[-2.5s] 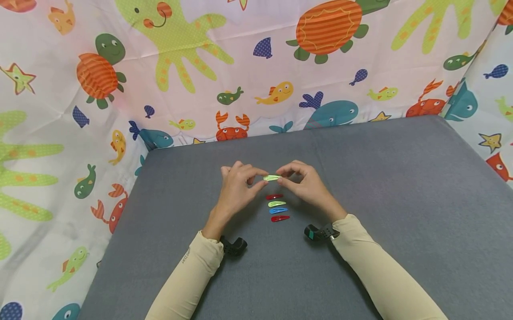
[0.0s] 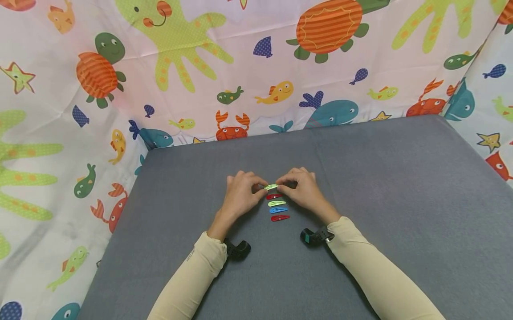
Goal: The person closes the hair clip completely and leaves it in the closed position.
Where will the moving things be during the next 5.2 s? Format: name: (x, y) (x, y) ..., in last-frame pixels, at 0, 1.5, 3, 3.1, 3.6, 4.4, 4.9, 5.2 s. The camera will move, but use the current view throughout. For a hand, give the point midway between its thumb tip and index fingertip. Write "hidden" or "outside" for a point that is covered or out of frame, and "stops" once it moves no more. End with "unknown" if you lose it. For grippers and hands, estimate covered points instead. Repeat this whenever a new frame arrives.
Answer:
left hand: (270, 188) (270, 189) (270, 189) (270, 188) (262, 181) (253, 177) (247, 177) (246, 177)

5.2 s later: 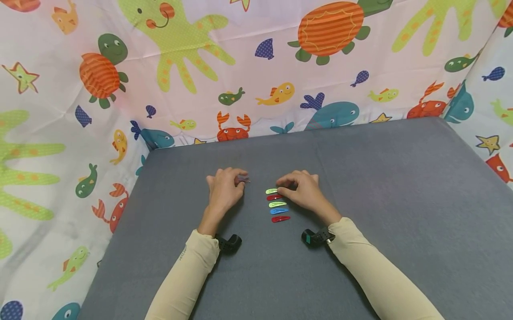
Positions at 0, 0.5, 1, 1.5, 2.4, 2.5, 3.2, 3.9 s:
right hand: (279, 188) (276, 185) (268, 182) (260, 181) (252, 181) stops

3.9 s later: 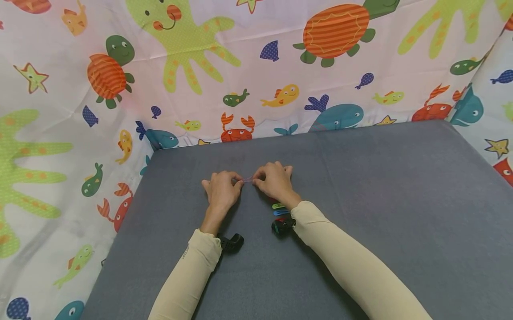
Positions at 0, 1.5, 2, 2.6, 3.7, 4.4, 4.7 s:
pink snap hair clip: (248, 180) (262, 177) (267, 179) (269, 179) (271, 180) stops
left hand: (244, 179) (260, 178) (265, 180) (266, 181) (270, 181) stops
right hand: (255, 180) (270, 179) (274, 180) stops

